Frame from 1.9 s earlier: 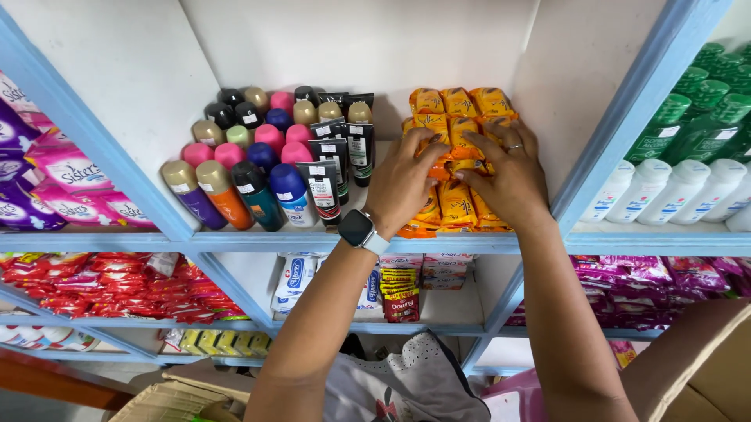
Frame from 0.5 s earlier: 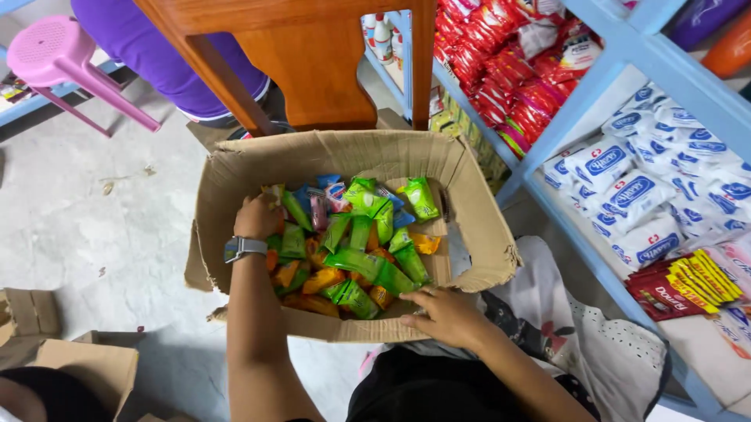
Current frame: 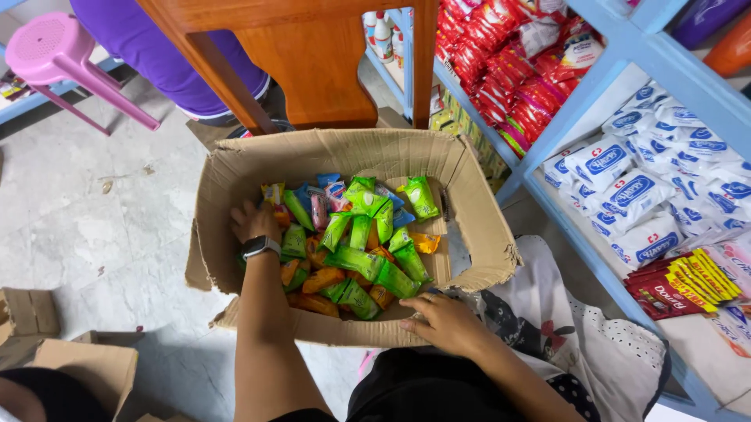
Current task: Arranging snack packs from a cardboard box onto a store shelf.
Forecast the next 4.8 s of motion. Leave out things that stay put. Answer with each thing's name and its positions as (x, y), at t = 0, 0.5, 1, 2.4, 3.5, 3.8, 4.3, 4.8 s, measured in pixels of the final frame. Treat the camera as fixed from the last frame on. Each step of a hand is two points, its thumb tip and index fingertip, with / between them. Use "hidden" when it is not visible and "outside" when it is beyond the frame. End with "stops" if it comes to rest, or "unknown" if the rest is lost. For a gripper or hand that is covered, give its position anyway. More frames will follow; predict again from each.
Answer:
orange Silka packet: hidden (367, 161) (509, 264) outside outside outside stops
left hand: (277, 220)/(267, 208) (372, 171)/(369, 153) (554, 265)/(567, 222) outside outside outside (355, 167)/(358, 157) (334, 259)/(330, 249)
right hand: (404, 326)/(404, 302) (435, 278)/(417, 263) (540, 260)/(507, 243) outside outside outside (411, 322)/(406, 298) (393, 336)/(399, 310)

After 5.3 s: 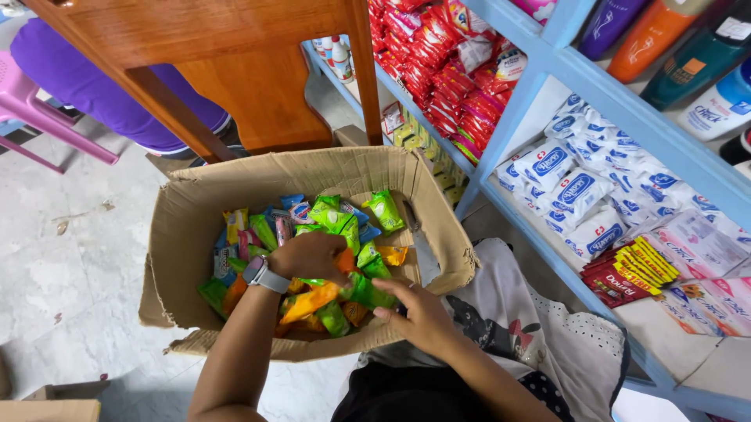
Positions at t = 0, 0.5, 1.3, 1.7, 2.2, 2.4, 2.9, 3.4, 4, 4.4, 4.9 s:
orange Silka packet: (311, 301) (457, 248) (638, 273) outside outside outside outside outside outside stops
left hand: (346, 288)/(338, 259) (476, 206)/(437, 205) (572, 267)/(581, 245) outside outside outside outside outside outside (507, 263)/(533, 257) (392, 247)/(396, 239)
right hand: (375, 315)/(376, 284) (462, 279)/(464, 269) (664, 279)/(693, 265) outside outside outside outside outside outside (550, 311)/(567, 305) (395, 322)/(396, 311)

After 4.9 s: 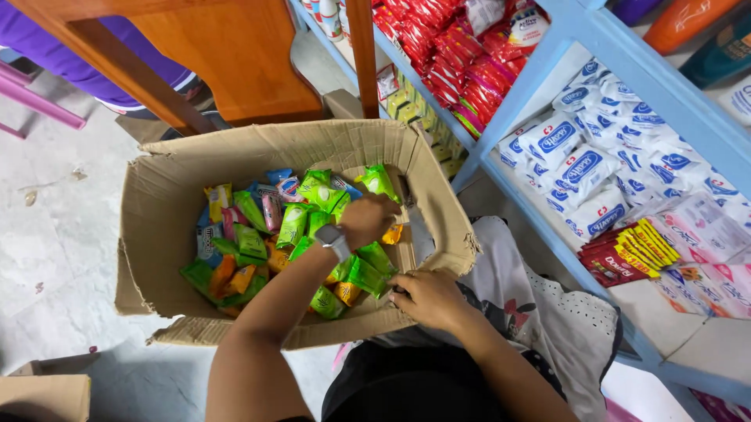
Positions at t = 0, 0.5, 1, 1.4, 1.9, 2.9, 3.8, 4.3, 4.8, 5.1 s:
small orange packet: (392, 233) (395, 197) (446, 220) (535, 220) (335, 198) (280, 181) stops
orange Silka packet: hidden hidden hidden hidden hidden hidden (368, 210) (502, 252) (703, 252) outside
green packet: hidden hidden hidden hidden hidden (288, 205) (236, 183) stops
left hand: (392, 221)/(396, 213) (401, 208)/(391, 202) (438, 218)/(463, 190) (521, 236)/(541, 177) (332, 204)/(339, 184) (260, 216)/(271, 200) (384, 229)/(373, 202) (535, 185)/(500, 209) (638, 298)/(683, 294) outside
right hand: (392, 298)/(393, 287) (400, 296)/(402, 285) (449, 246)/(450, 228) (512, 248)/(528, 229) (440, 272)/(442, 242) (437, 271)/(433, 243) (431, 274)/(432, 242) (487, 313)/(497, 285) (686, 261)/(707, 227) outside

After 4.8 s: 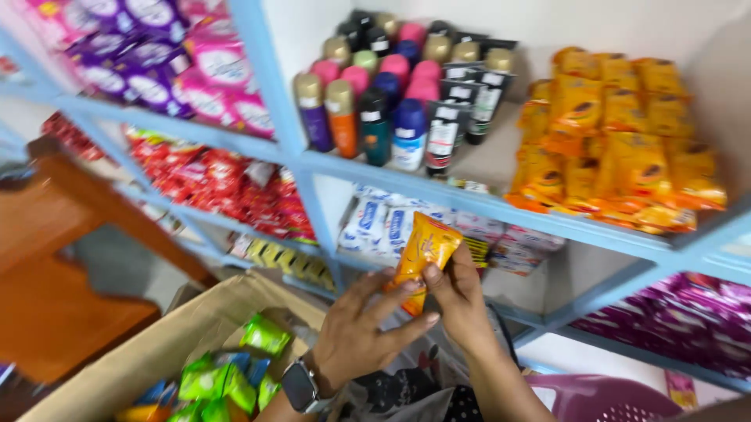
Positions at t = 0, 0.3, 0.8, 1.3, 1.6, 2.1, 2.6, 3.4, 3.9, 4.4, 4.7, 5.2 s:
orange Silka packet: (425, 258) (503, 228) (588, 198) (562, 191) (576, 163) (587, 164) hidden hidden hidden hidden hidden hidden
orange Silka packet: hidden hidden hidden hidden hidden hidden hidden hidden hidden (190, 400) (256, 367) (368, 346)
left hand: (406, 319)/(417, 301) (479, 275)/(506, 274) (553, 269)/(586, 247) (550, 231)/(594, 206) (574, 200)/(628, 167) (575, 207)/(608, 181) (549, 225)/(557, 196) outside outside (208, 396)/(194, 381) (251, 349)/(245, 327) (338, 322)/(357, 309)
right hand: (431, 264)/(431, 233) (519, 258)/(524, 214) (616, 217)/(623, 181) (639, 220)/(657, 198) (639, 206)/(668, 181) (637, 205)/(667, 169) (561, 239)/(551, 226) outside outside outside (288, 406)/(285, 366) (353, 387)/(370, 317)

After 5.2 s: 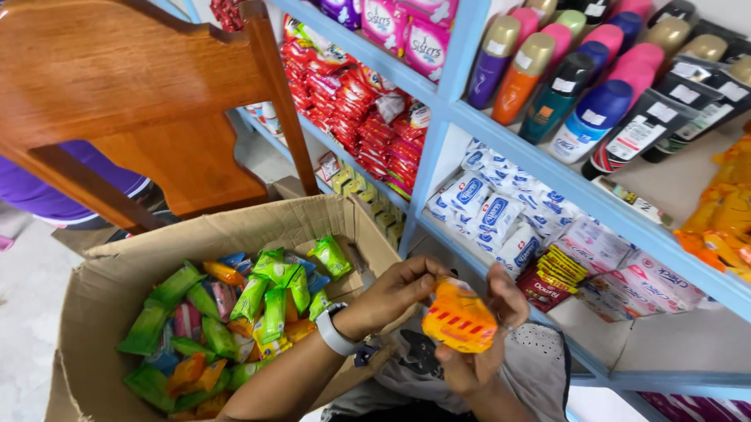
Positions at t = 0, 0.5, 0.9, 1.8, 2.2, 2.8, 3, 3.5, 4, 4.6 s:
orange Silka packet: (459, 316) (503, 250) (649, 274) outside outside outside outside outside outside outside
left hand: (429, 282)/(445, 279) (495, 285)/(492, 234) (589, 316)/(637, 335) outside outside outside outside outside outside (442, 301)/(458, 283)
right hand: (436, 347)/(475, 291) (500, 281)/(525, 242) (644, 298)/(673, 249) outside outside outside outside outside outside outside

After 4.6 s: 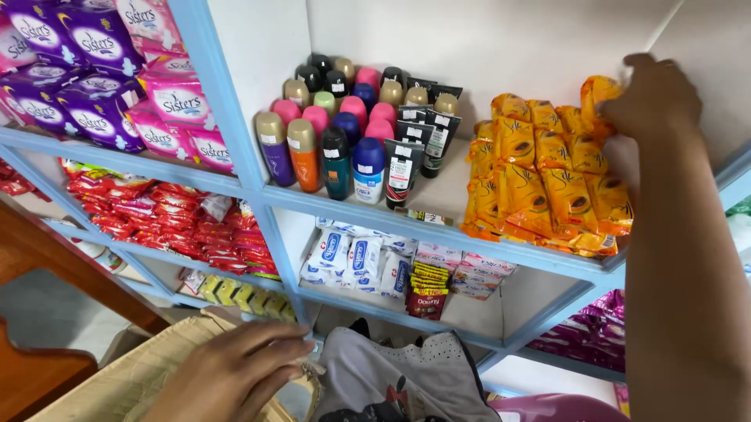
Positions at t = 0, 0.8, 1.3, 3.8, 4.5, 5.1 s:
orange Silka packet: (600, 105) (586, 98) (579, 101) (565, 98) hidden hidden
left hand: (298, 375)/(307, 348) (250, 387)/(251, 369) (256, 389)/(255, 370) unknown
right hand: (604, 111)/(632, 61) (584, 117)/(599, 84) (576, 121)/(589, 85) (543, 110)/(569, 78) outside outside

